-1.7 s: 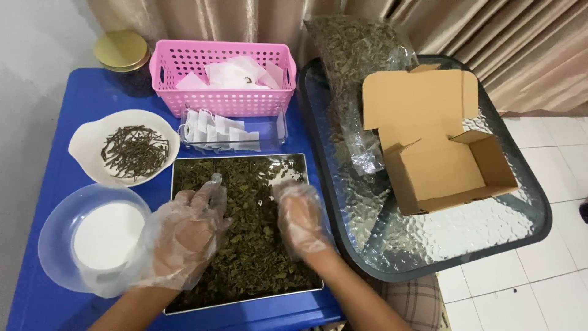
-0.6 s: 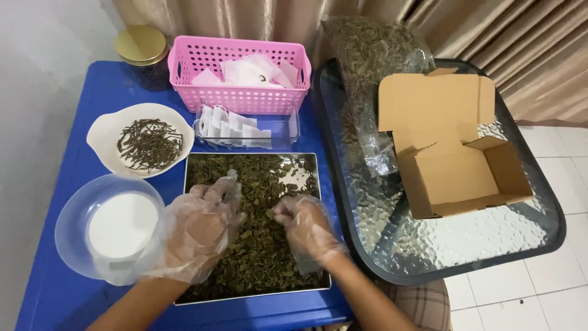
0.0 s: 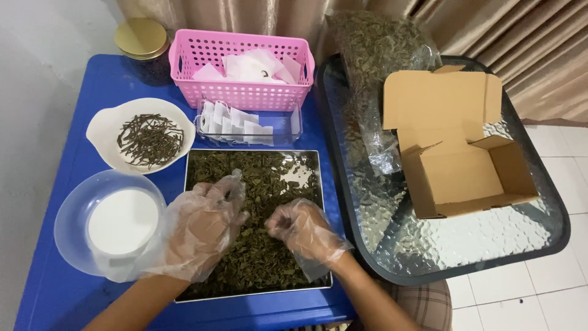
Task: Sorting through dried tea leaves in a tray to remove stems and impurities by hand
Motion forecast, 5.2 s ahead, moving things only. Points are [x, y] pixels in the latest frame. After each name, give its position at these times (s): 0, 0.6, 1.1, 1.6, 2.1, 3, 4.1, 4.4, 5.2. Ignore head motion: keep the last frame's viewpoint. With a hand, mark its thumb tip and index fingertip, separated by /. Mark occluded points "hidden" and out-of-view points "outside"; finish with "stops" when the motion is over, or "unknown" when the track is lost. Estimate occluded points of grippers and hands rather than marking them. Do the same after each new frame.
dried tea leaf piece: [268, 225] [261, 213] [260, 213] hidden hidden hidden hidden hidden hidden
left hand: [215, 203]/[223, 180] [256, 220]/[256, 206] [257, 217]/[252, 215] [248, 216]/[242, 208] [209, 187]/[238, 190] [250, 202]/[240, 209] [178, 162]/[211, 155] [185, 166]/[211, 157] [182, 171]/[176, 180]
right hand: [277, 225]/[272, 228] [267, 217]/[269, 222] [267, 217]/[264, 217] [309, 198]/[289, 189] [272, 210]/[269, 199] [272, 201]/[264, 204] [308, 195]/[292, 189] [297, 199]/[280, 189] [286, 199]/[279, 194]

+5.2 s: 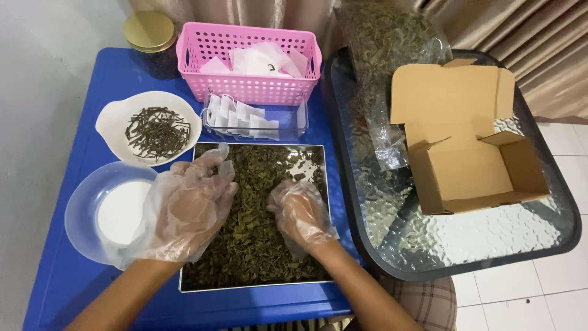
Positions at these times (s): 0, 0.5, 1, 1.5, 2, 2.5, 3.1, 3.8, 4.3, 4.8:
thin brown tea stem: hidden [259, 198] [260, 202] [260, 193] [163, 134] hidden hidden hidden hidden hidden
left hand: [188, 163]/[182, 172] [215, 179]/[219, 183] [262, 210]/[258, 198] [261, 204]/[255, 200] [161, 133]/[153, 134] [203, 145]/[197, 150] [208, 177]/[238, 173] [252, 201]/[251, 200] [215, 177]/[227, 169] [210, 186]/[206, 185]
right hand: [290, 194]/[283, 188] [265, 204]/[265, 203] [259, 200]/[258, 200] [272, 195]/[265, 191] [274, 195]/[267, 186] [316, 190]/[308, 173] [274, 203]/[266, 194] [276, 183]/[271, 183] [307, 169]/[280, 165] [273, 186]/[264, 167]

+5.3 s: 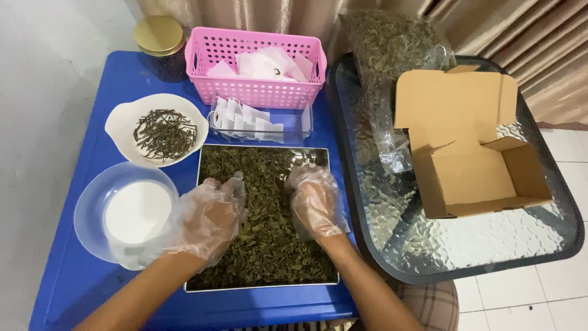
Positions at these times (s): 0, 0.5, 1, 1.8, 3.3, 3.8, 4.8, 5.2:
left hand: [222, 187]/[214, 188] [229, 194]/[211, 195] [229, 191]/[213, 191] [229, 193]/[239, 178] [228, 187]/[231, 182] [222, 184]/[228, 180] [250, 197]/[249, 181] [209, 179]/[231, 175]
right hand: [299, 182]/[296, 174] [328, 183]/[313, 171] [313, 172]/[293, 164] [315, 183]/[302, 172] [294, 229]/[277, 209] [272, 224]/[258, 228] [310, 224]/[283, 205] [292, 215]/[269, 214]

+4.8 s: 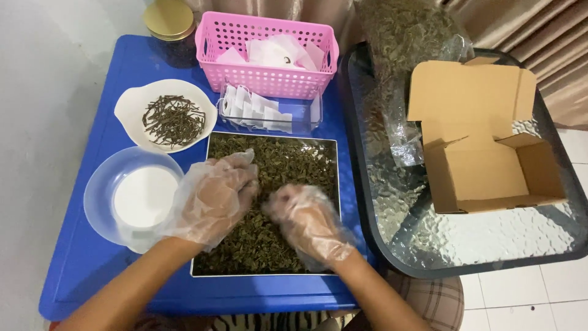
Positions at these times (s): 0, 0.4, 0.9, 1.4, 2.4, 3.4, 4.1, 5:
thin brown tea stem: hidden hidden hidden hidden [275, 200] [191, 127] hidden hidden
left hand: [258, 186]/[257, 169] [217, 166]/[238, 163] [223, 167]/[244, 163] [226, 172]/[250, 163] [281, 203]/[278, 201] [191, 127]/[188, 129] [227, 179]/[229, 183] [234, 188]/[244, 178]
right hand: [318, 214]/[291, 194] [298, 206]/[276, 204] [300, 212]/[278, 201] [281, 213]/[271, 210] [269, 211]/[274, 213] [317, 197]/[310, 192] [317, 194]/[308, 187] [316, 217]/[293, 188]

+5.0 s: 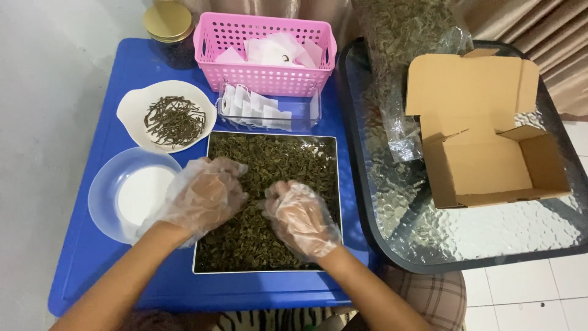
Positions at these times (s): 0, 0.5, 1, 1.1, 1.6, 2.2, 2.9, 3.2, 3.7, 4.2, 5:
thin brown tea stem: hidden hidden hidden hidden hidden hidden hidden hidden hidden [279, 215] [274, 193]
left hand: [233, 187]/[242, 177] [233, 170]/[244, 176] [218, 157]/[245, 165] [223, 158]/[244, 167] [262, 194]/[253, 196] [266, 189]/[257, 192] [242, 179]/[231, 161] [245, 177]/[238, 177] [245, 183]/[239, 171] [248, 190]/[247, 174] [275, 203]/[269, 201]
right hand: [314, 214]/[291, 186] [300, 180]/[294, 179] [258, 203]/[269, 197] [262, 198]/[267, 198] [272, 186]/[275, 189] [278, 180]/[274, 178] [299, 180]/[298, 170] [324, 188]/[314, 189] [311, 195]/[293, 199] [277, 223]/[282, 221] [274, 197]/[277, 193]

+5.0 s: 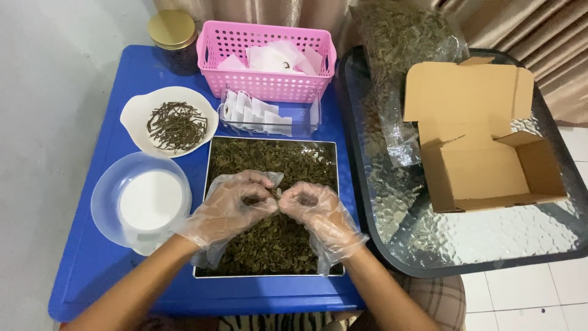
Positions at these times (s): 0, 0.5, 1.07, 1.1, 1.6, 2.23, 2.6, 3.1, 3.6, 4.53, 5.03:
thin brown tea stem: [276, 196] [273, 189] [190, 130] [183, 127] hidden hidden hidden hidden hidden hidden hidden
left hand: [276, 205]/[270, 204] [274, 194]/[268, 199] [190, 131]/[178, 139] [182, 126]/[171, 135] [168, 125]/[161, 115] [229, 185]/[232, 180] [224, 172]/[228, 170] [224, 170]/[233, 169] [229, 170]/[236, 168] [266, 206]/[263, 203] [269, 200]/[264, 212]
right hand: [275, 200]/[279, 195] [290, 188]/[286, 185] [299, 179]/[295, 173] [299, 180]/[295, 174] [292, 185]/[290, 175] [296, 186]/[291, 188] [300, 184]/[298, 177] [307, 199]/[302, 192] [305, 219]/[297, 220] [291, 210]/[285, 199] [293, 192]/[292, 187]

